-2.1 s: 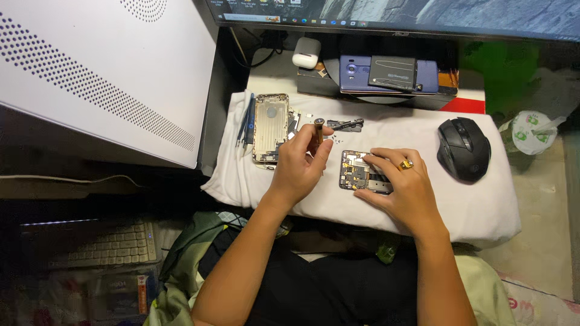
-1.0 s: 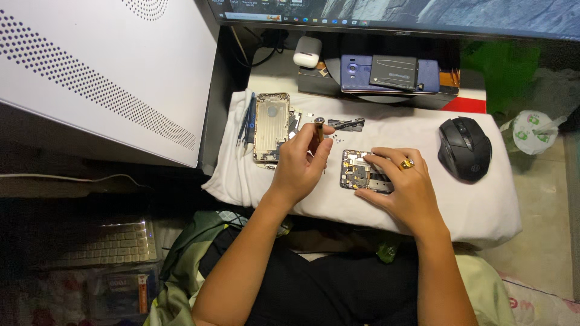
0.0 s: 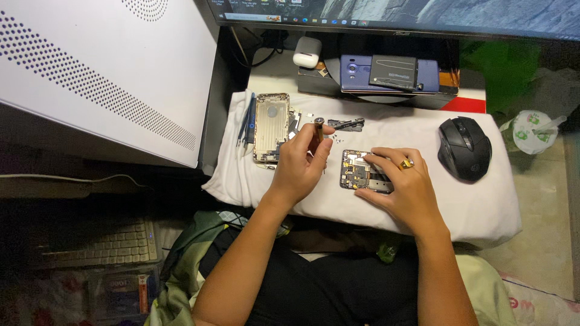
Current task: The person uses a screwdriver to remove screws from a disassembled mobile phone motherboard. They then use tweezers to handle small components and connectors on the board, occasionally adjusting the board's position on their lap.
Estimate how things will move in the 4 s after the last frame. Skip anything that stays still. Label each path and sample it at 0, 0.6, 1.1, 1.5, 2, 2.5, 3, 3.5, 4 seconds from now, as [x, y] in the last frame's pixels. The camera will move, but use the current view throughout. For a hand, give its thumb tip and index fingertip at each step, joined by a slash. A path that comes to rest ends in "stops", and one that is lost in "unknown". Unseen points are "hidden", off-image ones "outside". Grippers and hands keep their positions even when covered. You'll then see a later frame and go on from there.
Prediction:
brass-handled precision screwdriver: [318, 133] [317, 131] [319, 131] [316, 130] [316, 130] [317, 131] [312, 129] [319, 146] [319, 146]
black phone chassis with exposed motherboard: [375, 172] [375, 172] [375, 172] [375, 172] [375, 172] [375, 173] [373, 167] [374, 157] [369, 181]
left hand: [327, 143]/[329, 137] [326, 142]/[329, 136] [324, 141]/[331, 135] [321, 139]/[329, 131] [321, 139]/[329, 131] [323, 142]/[328, 136] [315, 139]/[323, 139] [344, 151]/[344, 143] [343, 151]/[344, 144]
right hand: [358, 194]/[367, 163] [359, 194]/[367, 162] [358, 193]/[367, 162] [358, 193]/[367, 162] [358, 193]/[367, 162] [362, 197]/[364, 165] [358, 182]/[372, 152] [351, 168]/[385, 146] [375, 163]/[369, 151]

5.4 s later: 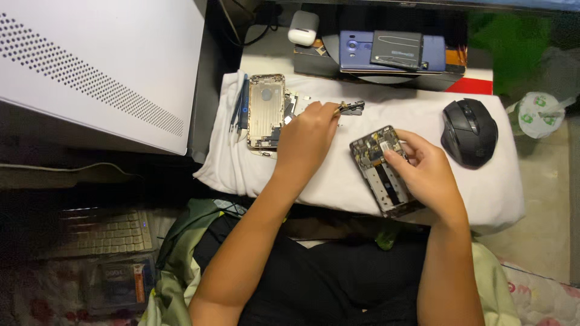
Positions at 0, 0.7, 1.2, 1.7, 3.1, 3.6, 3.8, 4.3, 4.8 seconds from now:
brass-handled precision screwdriver: [337, 109] [338, 104] [333, 102] [339, 130] [336, 155] stops
black phone chassis with exposed motherboard: [388, 172] [376, 171] [374, 165] [372, 171] [379, 167] stops
narrow black plastic phone end piece: [351, 106] [349, 108] [349, 108] [375, 146] [345, 163] stops
left hand: [334, 123]/[335, 119] [331, 120]/[328, 118] [335, 119]/[328, 118] [358, 156]/[354, 150] [342, 191]/[346, 146] [345, 186]/[344, 146] [344, 188]/[345, 146] [344, 187]/[344, 150] [343, 187]/[342, 152]
right hand: [385, 156]/[386, 134] [372, 164]/[370, 144] [356, 194]/[360, 145] [365, 153]/[365, 161] [357, 187]/[358, 153] [353, 187]/[354, 159] [353, 186]/[350, 160] [352, 185]/[348, 163] [352, 186]/[349, 167]

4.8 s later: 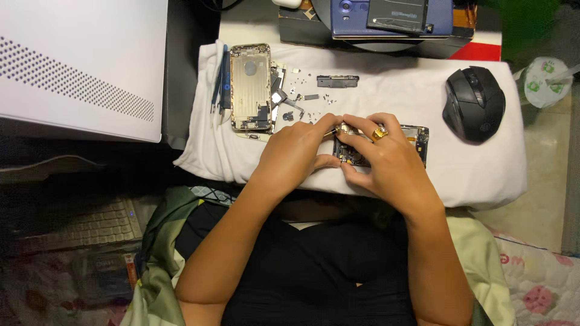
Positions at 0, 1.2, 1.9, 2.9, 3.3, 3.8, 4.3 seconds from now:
brass-handled precision screwdriver: [331, 132] [301, 90] [301, 87] [302, 88] [304, 87] [308, 89] [309, 91]
left hand: [337, 171]/[335, 132] [312, 94]/[312, 91] [310, 93]/[309, 87] [311, 94]/[310, 87] [315, 94]/[313, 88] [318, 95]/[318, 88] [320, 98]/[318, 89]
right hand: [347, 169]/[343, 149] [337, 170]/[335, 144] [325, 155]/[338, 129] [327, 154]/[341, 124] [326, 155]/[340, 126] [329, 154]/[344, 126] [346, 126]/[351, 108]

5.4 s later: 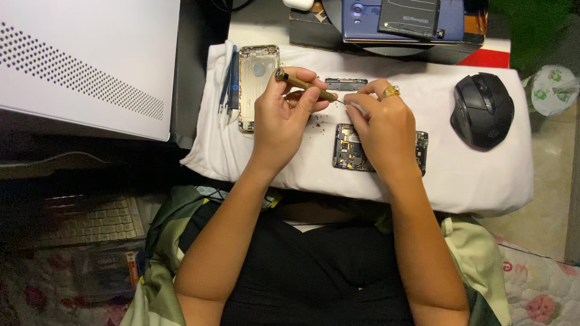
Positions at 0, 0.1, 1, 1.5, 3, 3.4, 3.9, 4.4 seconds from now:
brass-handled precision screwdriver: [305, 86] [305, 86] [308, 98] [311, 99] [324, 106] [327, 108] [329, 110] [316, 103]
tiny screw: [345, 104] [344, 103] [343, 121] [347, 122] hidden hidden hidden hidden
left hand: [315, 90]/[312, 80] [313, 90]/[310, 79] [310, 105]/[279, 63] [312, 105]/[282, 63] [326, 114]/[306, 73] [332, 119]/[313, 78] [339, 124]/[321, 88] [324, 113]/[300, 74]
right hand: [354, 108]/[351, 106] [360, 105]/[355, 100] [366, 126]/[360, 119] [353, 130]/[356, 121] [350, 131]/[354, 135] [350, 131]/[355, 134] [350, 133]/[355, 136] [355, 175]/[358, 133]

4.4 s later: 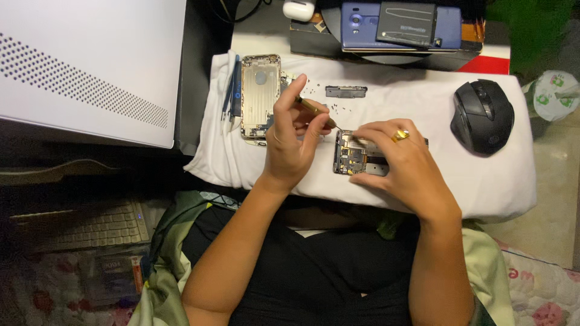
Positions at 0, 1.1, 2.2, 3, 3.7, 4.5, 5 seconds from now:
brass-handled precision screwdriver: [314, 110] [334, 115] [347, 116] stops
left hand: [322, 120]/[298, 83] [343, 125]/[342, 91] [352, 122]/[364, 96] [351, 126]/[364, 98] [353, 127]/[363, 99] [348, 125]/[362, 96] [348, 128]/[364, 97]
right hand: [354, 181]/[357, 139] [349, 180]/[342, 155] stops

